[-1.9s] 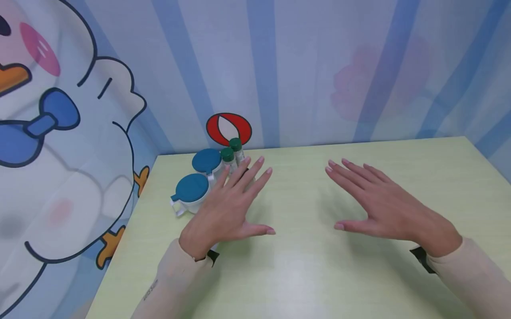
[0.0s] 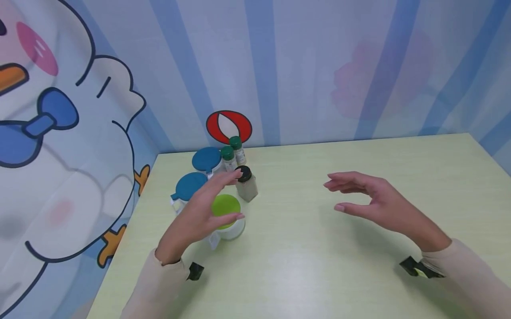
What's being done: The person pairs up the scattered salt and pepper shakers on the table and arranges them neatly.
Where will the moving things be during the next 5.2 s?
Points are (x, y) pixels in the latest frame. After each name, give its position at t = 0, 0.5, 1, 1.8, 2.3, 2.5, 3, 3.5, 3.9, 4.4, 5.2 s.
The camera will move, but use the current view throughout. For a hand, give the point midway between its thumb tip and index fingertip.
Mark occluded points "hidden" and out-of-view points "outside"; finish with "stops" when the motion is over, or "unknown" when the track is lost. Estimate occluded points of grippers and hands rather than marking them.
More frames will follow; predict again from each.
left hand: (242, 192) (232, 194) (224, 198) (222, 201) (225, 204) stops
right hand: (327, 190) (319, 188) (303, 185) (275, 175) (261, 174) (256, 174) (244, 173) stops

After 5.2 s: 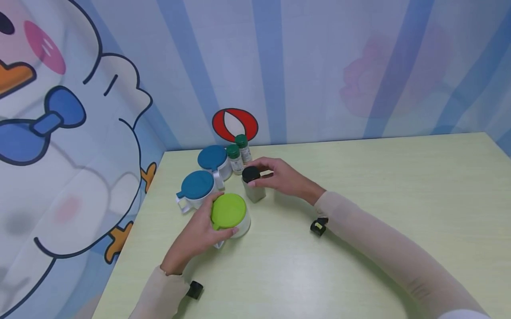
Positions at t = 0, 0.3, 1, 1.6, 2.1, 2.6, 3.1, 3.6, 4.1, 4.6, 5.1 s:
white seasoning pot with lime-green lid: (231, 214) (231, 214) (234, 211) (247, 209) (258, 206) (268, 205) (278, 204) (289, 204) (306, 205) (322, 204) (340, 204)
glass shaker with black cap: (254, 184) (254, 184) (267, 184) (290, 183) (312, 185) (335, 188) (359, 192) (381, 197) (399, 202) (416, 205) (423, 204)
left hand: (232, 206) (232, 206) (236, 203) (249, 201) (259, 198) (269, 198) (278, 197) (288, 197) (303, 198) (317, 197) (335, 197)
right hand: (247, 174) (248, 174) (260, 174) (284, 174) (306, 176) (327, 178) (350, 181) (372, 184) (389, 188) (404, 190) (414, 190)

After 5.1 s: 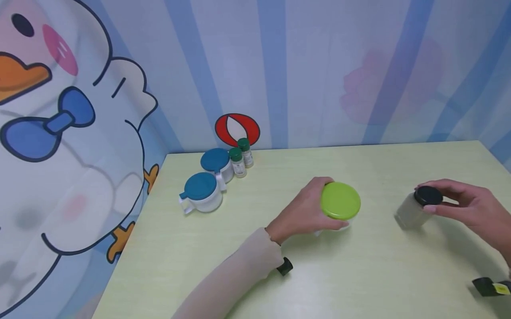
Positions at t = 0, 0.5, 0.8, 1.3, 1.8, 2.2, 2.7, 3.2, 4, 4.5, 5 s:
white seasoning pot with lime-green lid: (339, 206) (358, 205) (368, 206) (376, 207) (382, 206) (390, 206) (399, 208) (400, 209) (395, 210) stops
glass shaker with black cap: (418, 207) (419, 207) (420, 208) (421, 207) (423, 207) (428, 207) (435, 208) stops
left hand: (334, 200) (350, 200) (359, 201) (365, 202) (372, 201) (380, 201) (388, 203) (388, 203) (385, 197) stops
right hand: (409, 194) (409, 194) (411, 195) (411, 194) (412, 195) (416, 195) (425, 196) stops

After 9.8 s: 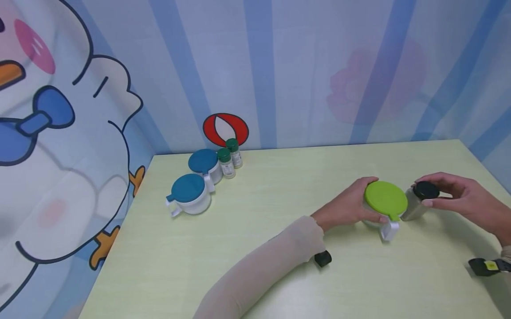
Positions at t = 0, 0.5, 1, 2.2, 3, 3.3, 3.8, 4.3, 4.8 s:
left hand: (372, 196) (374, 197) (373, 196) (372, 196) (373, 195) (371, 194) (349, 187) (330, 183) (314, 182)
right hand: (407, 189) (405, 189) (406, 190) (407, 190) (407, 191) (406, 190) (403, 175) (388, 163) (366, 160)

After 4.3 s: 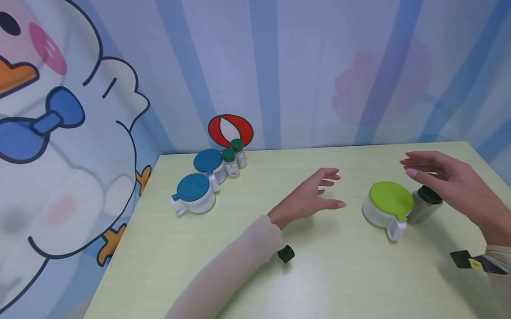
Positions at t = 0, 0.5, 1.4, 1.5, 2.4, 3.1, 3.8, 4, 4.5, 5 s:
left hand: (335, 183) (318, 183) (294, 181) (291, 180) (265, 180) (251, 181) (236, 179) (231, 179) (211, 177) (198, 177)
right hand: (394, 164) (371, 161) (333, 159) (328, 159) (298, 164) (281, 167) (266, 167) (263, 167) (253, 165) (245, 161)

